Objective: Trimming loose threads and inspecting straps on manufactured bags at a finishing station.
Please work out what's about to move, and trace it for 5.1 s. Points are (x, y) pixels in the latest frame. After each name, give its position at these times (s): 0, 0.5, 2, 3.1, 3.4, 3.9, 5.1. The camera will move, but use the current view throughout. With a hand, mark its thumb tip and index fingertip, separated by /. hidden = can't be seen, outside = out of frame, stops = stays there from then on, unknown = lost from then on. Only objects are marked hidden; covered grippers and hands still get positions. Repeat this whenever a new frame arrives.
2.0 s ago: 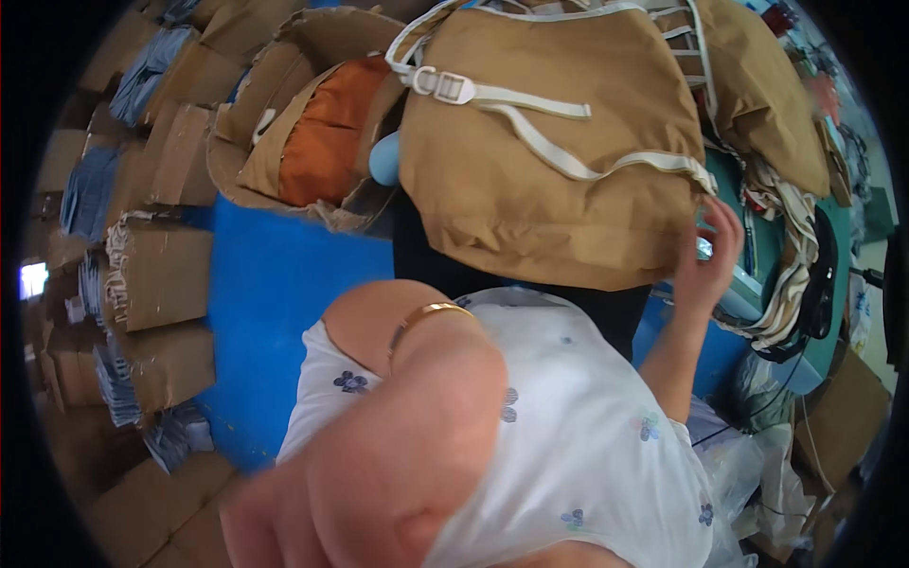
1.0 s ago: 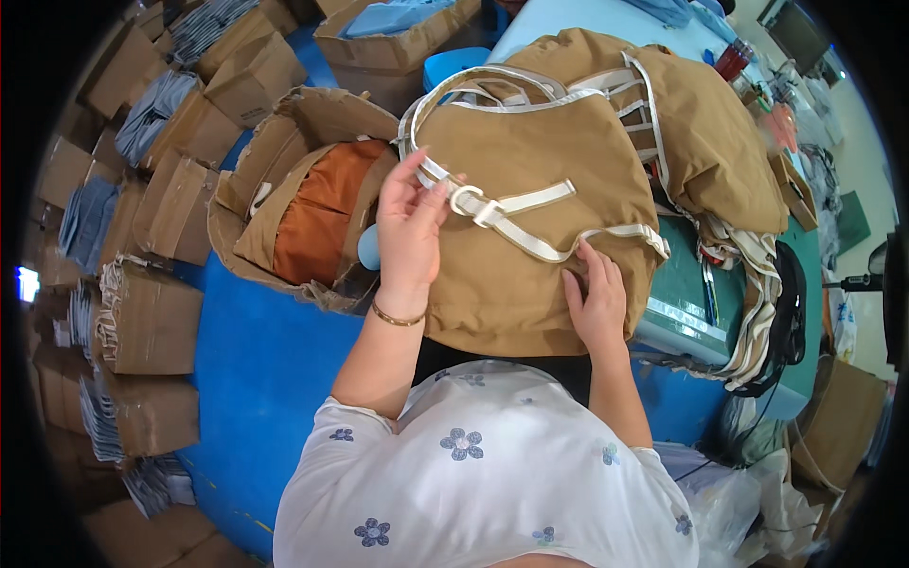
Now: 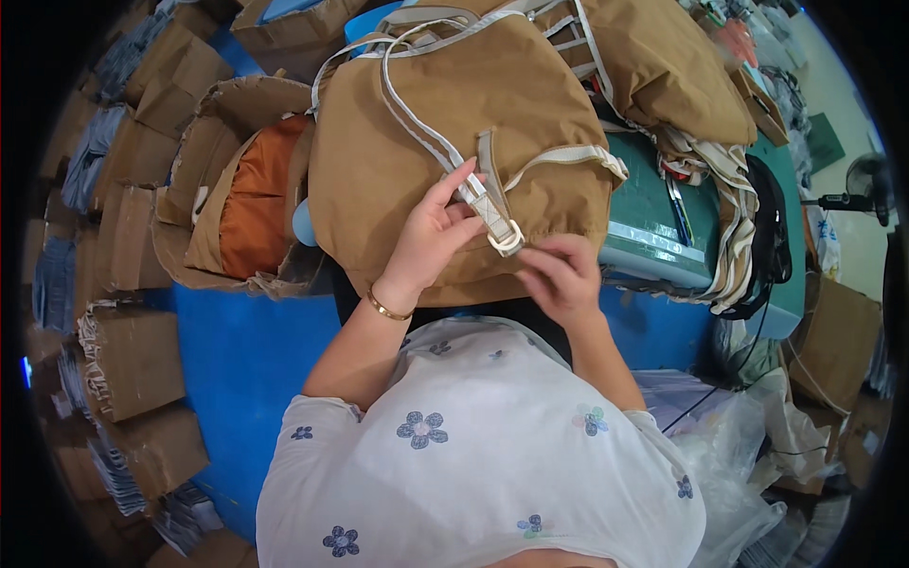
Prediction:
tan backpack with white straps: (457, 163) (448, 164) (458, 144) (467, 143) stops
blue and green thread snips: (679, 210) (677, 201) (548, 142) (529, 146) (521, 151) (495, 165) (494, 173)
left hand: (475, 214)/(474, 165) (488, 223)/(474, 159) (491, 177)/(488, 172) (468, 161)/(464, 162) (462, 164)/(456, 163) (461, 165)/(455, 166) (465, 174)/(456, 175)
right hand: (529, 265)/(533, 250) (677, 210)/(685, 201) (514, 142)/(523, 132) (502, 154)/(506, 137) (504, 152)/(496, 146) (473, 180)/(487, 198) (470, 183)/(485, 194)

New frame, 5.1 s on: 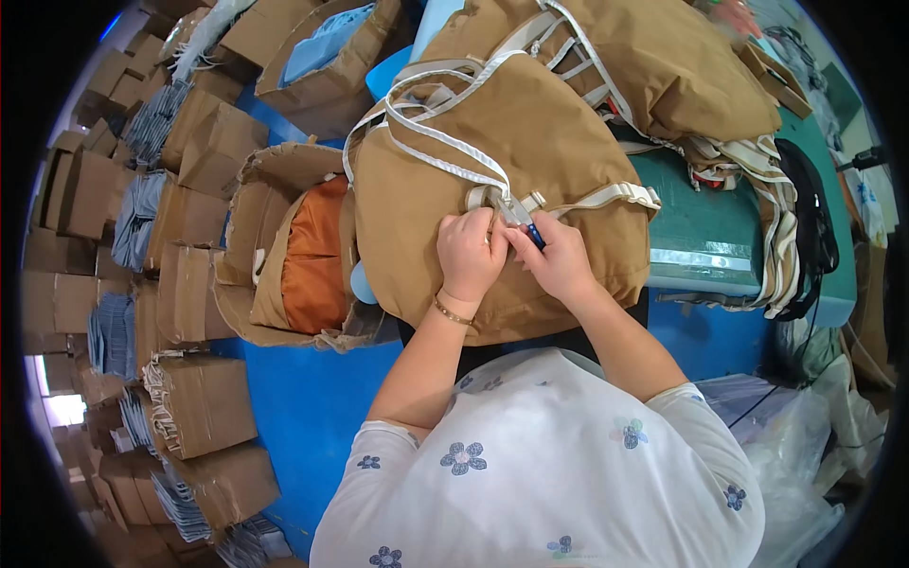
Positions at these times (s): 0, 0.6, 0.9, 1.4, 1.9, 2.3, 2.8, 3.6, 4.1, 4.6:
blue and green thread snips: (525, 224) (557, 230) (548, 239) (545, 213) (522, 229) (522, 228) (545, 220) (592, 239) (574, 220) (567, 272)
left hand: (503, 223)/(494, 225) (504, 221)/(500, 214) (506, 225)/(500, 219) (499, 227)/(500, 226) (485, 214)/(494, 220) (493, 219)/(496, 229) (488, 222)/(494, 228) (427, 227)/(437, 222) (499, 250)/(491, 225) (501, 268)/(506, 257)
right hand: (508, 232)/(524, 239) (537, 245)/(548, 217) (530, 252)/(542, 217) (510, 227)/(536, 213) (520, 244)/(524, 206) (522, 242)/(526, 210) (527, 231)/(541, 203) (570, 261)/(580, 243) (559, 235)/(570, 205) (558, 293)/(562, 271)

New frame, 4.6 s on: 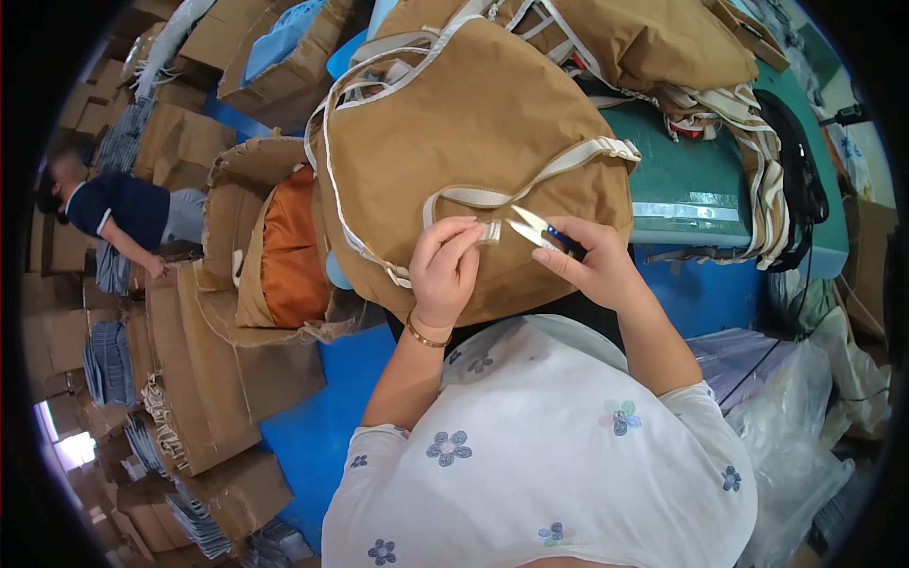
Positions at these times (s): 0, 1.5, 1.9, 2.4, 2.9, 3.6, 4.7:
tan backpack with white straps: (476, 168) (473, 166) (467, 168) (464, 171) (458, 179) (458, 179) (446, 188)
blue and green thread snips: (545, 234) (542, 261) (542, 254) (509, 202) (531, 181) (486, 258) (473, 280)
left hand: (476, 237)/(479, 224) (487, 251)/(491, 243) (486, 250)/(484, 241) (460, 235)/(474, 229) (427, 293)/(417, 267) (429, 282)/(400, 270) (452, 296)/(426, 256)
right hand: (539, 257)/(540, 234) (541, 278)/(534, 252) (538, 269)/(531, 248) (491, 230)/(495, 199) (509, 204)/(524, 185) (487, 261)/(480, 230) (492, 293)/(469, 256)

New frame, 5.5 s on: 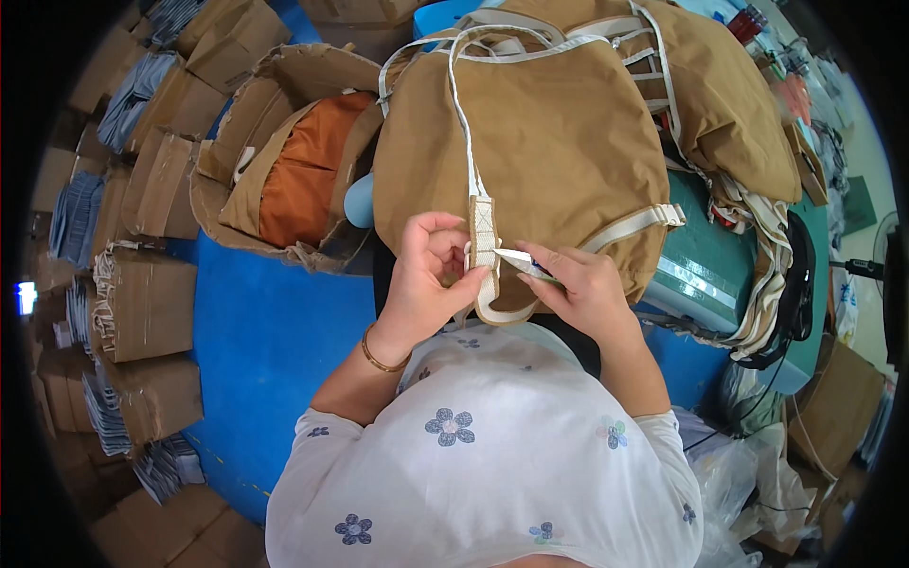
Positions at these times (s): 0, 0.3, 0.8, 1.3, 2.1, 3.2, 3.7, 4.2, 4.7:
blue and green thread snips: (533, 266) (531, 266) (540, 270) (534, 262) (532, 262) (705, 239) stops
left hand: (484, 271)/(458, 221) (484, 274)/(470, 238) (485, 273)/(470, 239) (488, 276)/(484, 240) (496, 283)/(497, 248) (429, 210)/(433, 177) (445, 221)/(443, 188) (448, 216)/(455, 187) (431, 194)/(440, 167)
right hand: (528, 281)/(525, 245) (529, 284)/(526, 243) (538, 285)/(534, 250) (534, 281)/(534, 244) (531, 280)/(531, 247) (624, 236)/(636, 212) (490, 238)/(481, 215) (507, 232)/(483, 226) (502, 257)/(471, 226)

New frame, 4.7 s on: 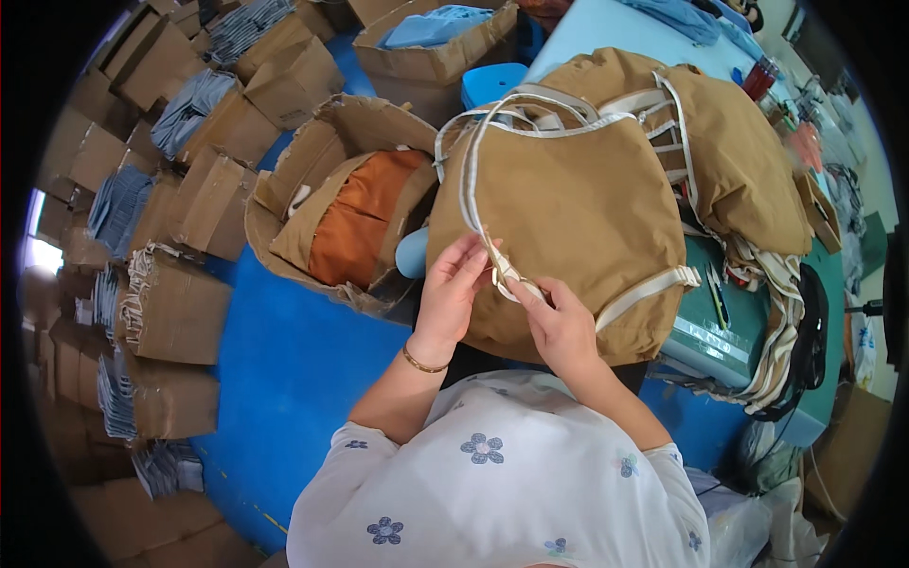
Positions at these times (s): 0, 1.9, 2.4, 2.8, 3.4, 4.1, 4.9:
tan backpack with white straps: (561, 234) (563, 226) (559, 233) (560, 237) (552, 228) (556, 224) (543, 220)
left hand: (478, 252)/(486, 228) (524, 297)/(527, 260) (522, 288)/(517, 251) (504, 272)/(509, 255) (528, 281)/(532, 271) (523, 231)/(521, 232) (496, 232)/(492, 220)
right hand: (535, 312)/(511, 282) (527, 281)/(523, 268) (526, 283)/(527, 265) (545, 278)/(528, 269) (531, 288)/(533, 271) (590, 249)/(589, 237) (571, 248)/(573, 236)

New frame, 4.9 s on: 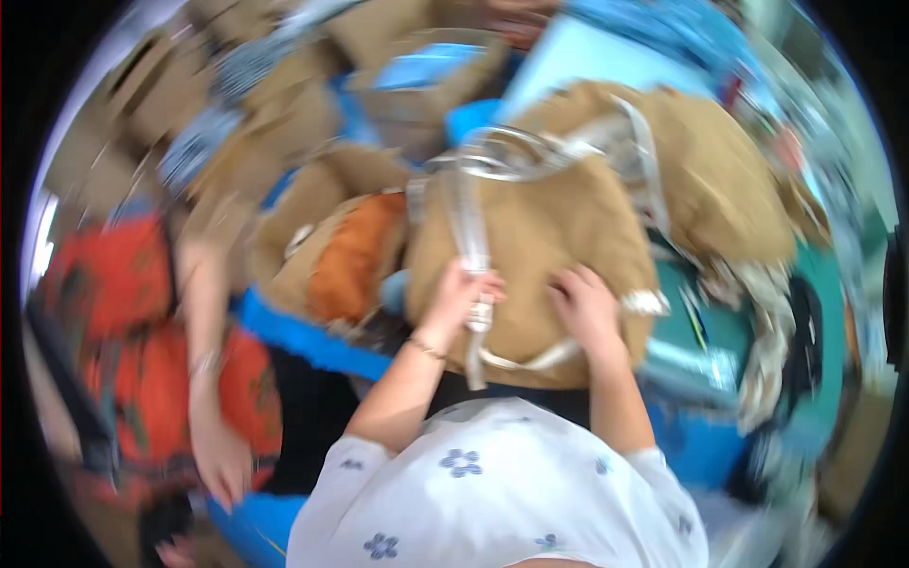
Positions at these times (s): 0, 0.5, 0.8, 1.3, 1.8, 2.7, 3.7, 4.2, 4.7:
tan backpack with white straps: (533, 263) (564, 280) (521, 279) (527, 284) (538, 265) (551, 272) (556, 258) (551, 265) (535, 283)
tan backpack with white trim: (713, 177) (713, 177) (713, 177) (713, 177) (713, 177) (746, 198) (759, 192) (765, 242) (769, 231)
tan backpack with white straps: (582, 111) (582, 111) (582, 111) (582, 111) (582, 111) (591, 118) (650, 114) (732, 136) (607, 158)
left hand: (489, 273)/(486, 262) (498, 277)/(487, 261) (492, 273)/(482, 253) (509, 277)/(501, 257) (525, 268)/(517, 268) (511, 276)/(504, 278) (508, 292)/(504, 281) (517, 295)/(515, 278) (532, 248)/(524, 240)
right hand: (558, 289)/(560, 277) (648, 285)/(665, 270) (517, 325)/(521, 299) (558, 296)/(556, 279) (592, 258)/(591, 253) (677, 168)/(677, 156) (722, 119)/(730, 99) (772, 163)/(770, 156) (658, 232)/(679, 187)

